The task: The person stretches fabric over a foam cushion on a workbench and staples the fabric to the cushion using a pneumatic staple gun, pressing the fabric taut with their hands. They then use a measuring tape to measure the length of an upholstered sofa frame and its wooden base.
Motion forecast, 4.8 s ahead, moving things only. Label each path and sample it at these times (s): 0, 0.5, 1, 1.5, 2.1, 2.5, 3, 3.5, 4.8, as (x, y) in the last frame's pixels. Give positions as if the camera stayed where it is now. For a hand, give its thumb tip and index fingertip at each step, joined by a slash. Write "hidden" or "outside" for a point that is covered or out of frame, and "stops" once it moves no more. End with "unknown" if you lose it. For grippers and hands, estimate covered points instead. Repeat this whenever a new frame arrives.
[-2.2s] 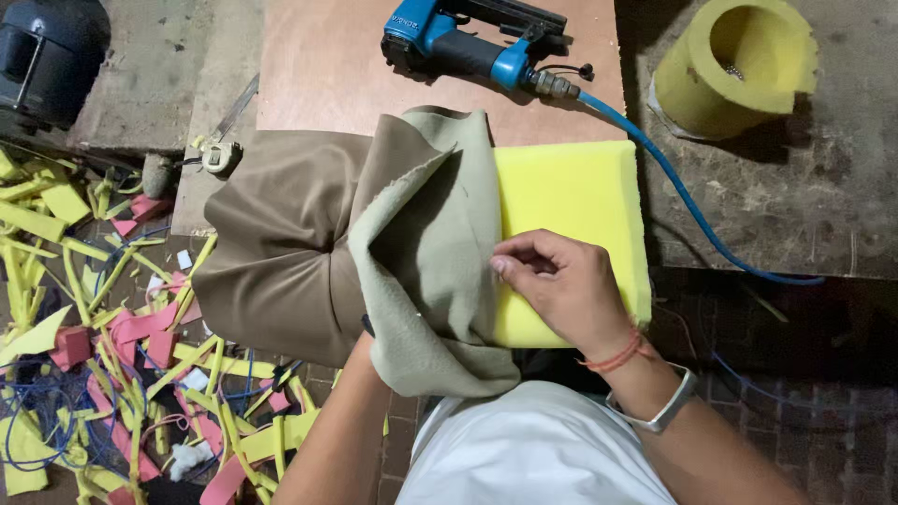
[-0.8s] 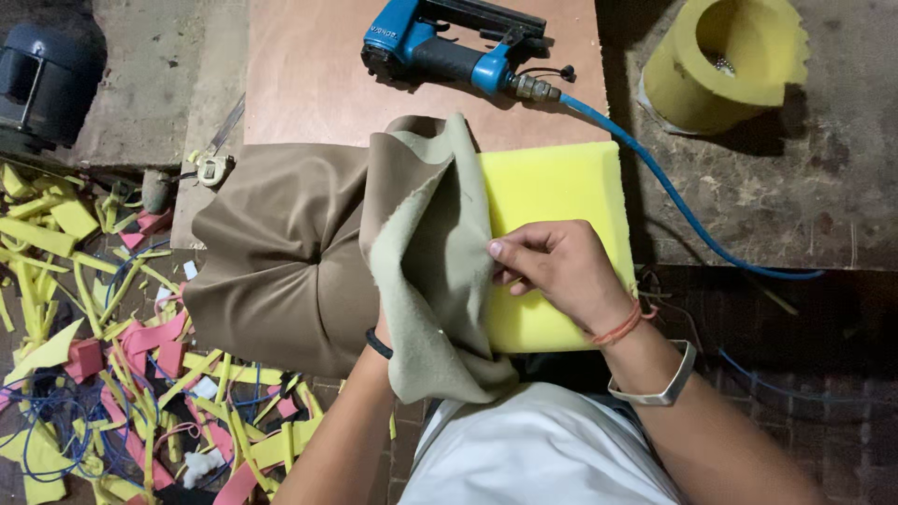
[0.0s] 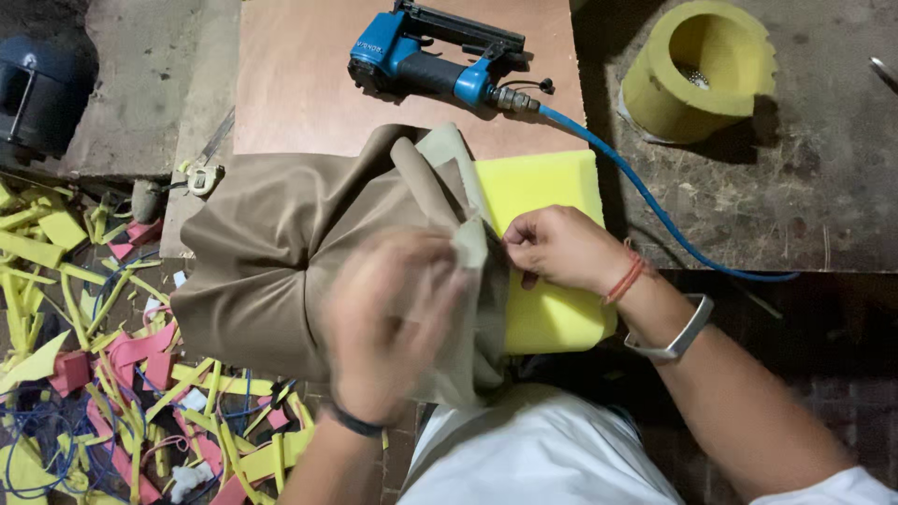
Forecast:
brown upholstery fabric: (340, 262) (332, 266) (327, 266) (326, 264) (323, 250) (312, 265) (303, 275) (306, 272) (310, 278)
blue pneumatic staple gun: (435, 59) (435, 59) (435, 59) (435, 59) (435, 59) (396, 28) (564, 186) (553, 199) (563, 201)
left hand: (446, 283)/(429, 246) (499, 264)/(493, 237) (493, 255)/(488, 241) (499, 264)/(500, 240) (486, 253)/(483, 236) (484, 246)/(481, 229) (497, 243)/(490, 228) (489, 230)/(493, 220) (498, 232)/(497, 221)
right hand: (509, 250)/(511, 260) (504, 240)/(508, 253) (506, 244)/(513, 253) (520, 243)/(525, 250) (482, 82)/(486, 62) (421, 63)/outside (607, 213)/(617, 200) (604, 225)/(622, 199) (602, 231)/(617, 206)

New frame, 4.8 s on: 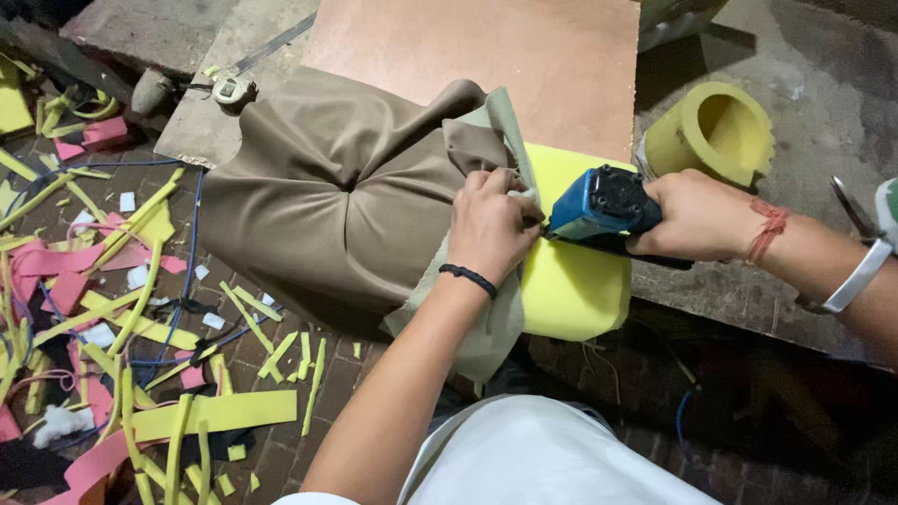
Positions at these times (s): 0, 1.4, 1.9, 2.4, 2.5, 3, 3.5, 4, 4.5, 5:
brown upholstery fabric: (370, 209) (392, 194) (475, 208) (444, 190) (443, 198) (341, 358) hidden hidden hidden hidden
blue pneumatic staple gun: (606, 213) (620, 207) (631, 220) (648, 238) (648, 238) hidden hidden hidden hidden hidden
left hand: (535, 227)/(539, 216) (478, 205)/(412, 163) (626, 292)/(615, 274) (605, 322)/(597, 271) (576, 339)/(564, 297) outside outside outside outside outside
right hand: (627, 250)/(642, 234) (601, 239)/(603, 200) (531, 170)/(530, 105) (627, 130)/(642, 94) (615, 134)/(632, 98) (361, 500)/(339, 491) outside outside outside outside

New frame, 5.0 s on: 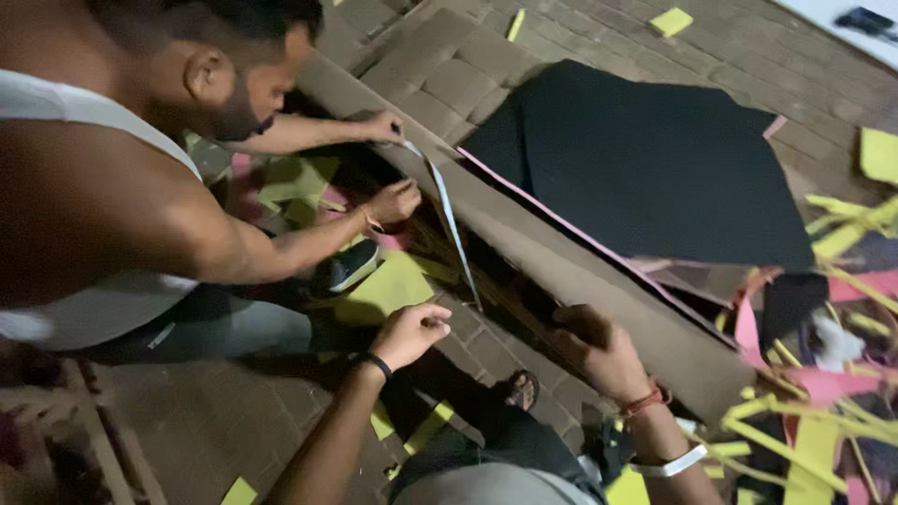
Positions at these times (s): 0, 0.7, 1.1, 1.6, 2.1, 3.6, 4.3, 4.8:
blue tape measure: (397, 135) (397, 135) (397, 135) (375, 167) (375, 168) (454, 236) (569, 252) (541, 324)
left hand: (447, 329)/(448, 315) (423, 202)/(423, 202) (417, 203)/(420, 202) (393, 165)/(384, 175) (382, 156)/(380, 160) (423, 231)/(431, 240) (569, 230)/(577, 237) (555, 317)/(569, 321)
right hand: (564, 334)/(557, 315) (466, 258)/(465, 249) (459, 268)/(462, 258) (433, 262)/(432, 254) (371, 265)/(376, 257) (340, 284)/(339, 279) (527, 348)/(541, 338) (576, 421)/(570, 420)

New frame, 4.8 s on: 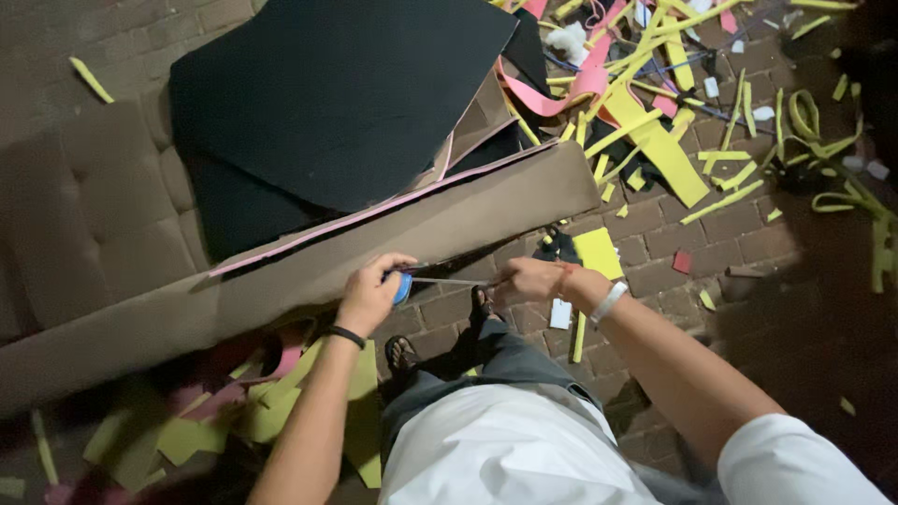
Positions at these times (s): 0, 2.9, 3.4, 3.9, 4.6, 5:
blue tape measure: (400, 288) (211, 331) (197, 345) (190, 350) (197, 348) (234, 343)
left hand: (400, 270)/(411, 258) (222, 324)/(215, 319) (219, 331)/(209, 326) (215, 341)/(207, 335) (219, 341)/(210, 334) (248, 334)/(245, 329)

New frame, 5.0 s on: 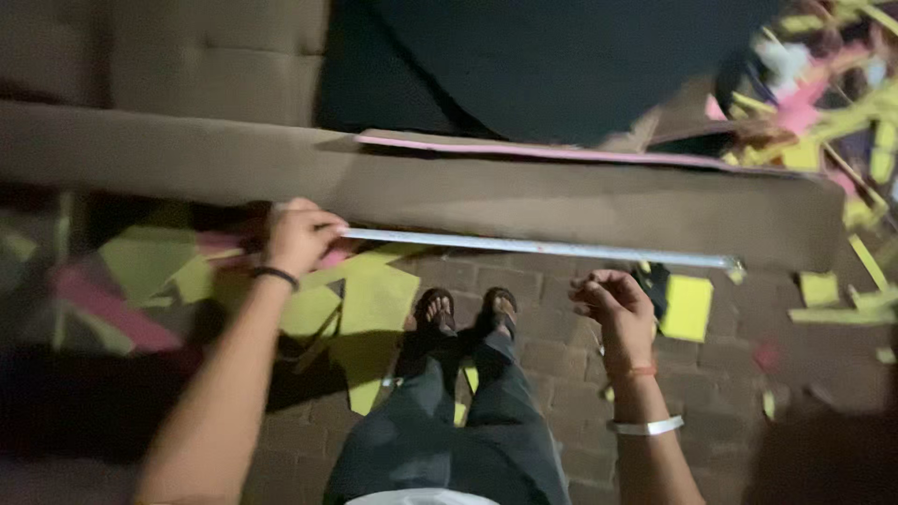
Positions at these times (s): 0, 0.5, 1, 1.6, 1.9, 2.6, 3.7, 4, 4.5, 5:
blue tape measure: (317, 229) (114, 215) outside outside outside outside outside (15, 169) outside outside
left hand: (343, 229)/(342, 222) (147, 204)/(145, 200) (16, 163)/(17, 157) outside outside/(0, 169) outside outside (46, 175)/(47, 172) outside (8, 165)/(1, 153)
right hand: (596, 286)/(594, 279) (407, 187)/(400, 178) (223, 176)/(227, 171) (151, 181)/(169, 179) (123, 190)/(147, 183) (156, 210)/(167, 216) (209, 273)/(199, 269) (208, 232)/(202, 231) (148, 180)/(147, 174) (151, 179)/(157, 170)

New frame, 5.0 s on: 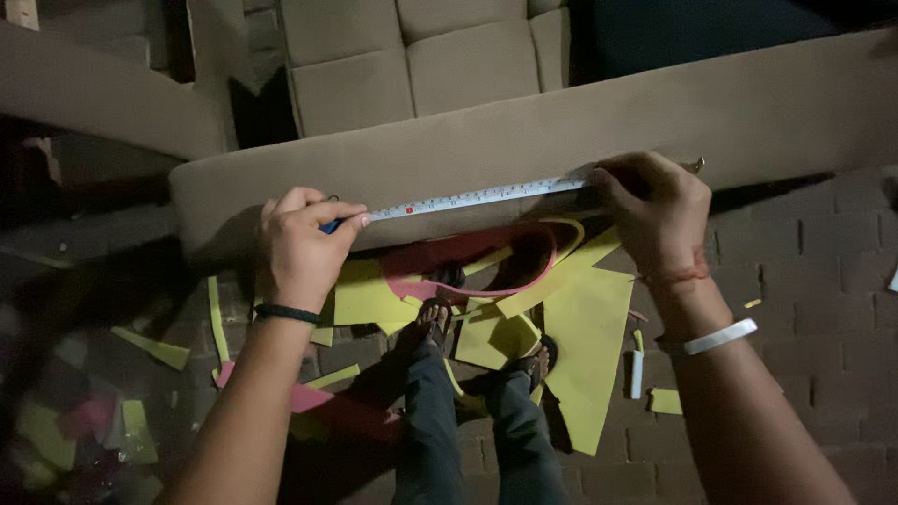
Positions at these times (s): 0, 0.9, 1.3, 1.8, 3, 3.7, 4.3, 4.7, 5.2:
blue tape measure: (330, 224) (331, 232) (326, 233) (320, 238) (349, 231) (300, 243) (306, 250) (326, 255) (659, 201)
left hand: (363, 221)/(356, 208) (366, 227)/(358, 212) (360, 228)/(352, 213) (355, 234)/(346, 221) (380, 228)/(371, 217) (333, 234)/(320, 226) (339, 242)/(326, 235) (358, 247)/(351, 239) (681, 199)/(673, 196)
right hand: (595, 176)/(598, 162) (624, 192)/(631, 168) (630, 199)/(633, 172) (718, 189)/(718, 184) (518, 210)/(509, 190) (473, 222)/(469, 201) (403, 236)/(409, 230) (528, 292)/(525, 274) outside

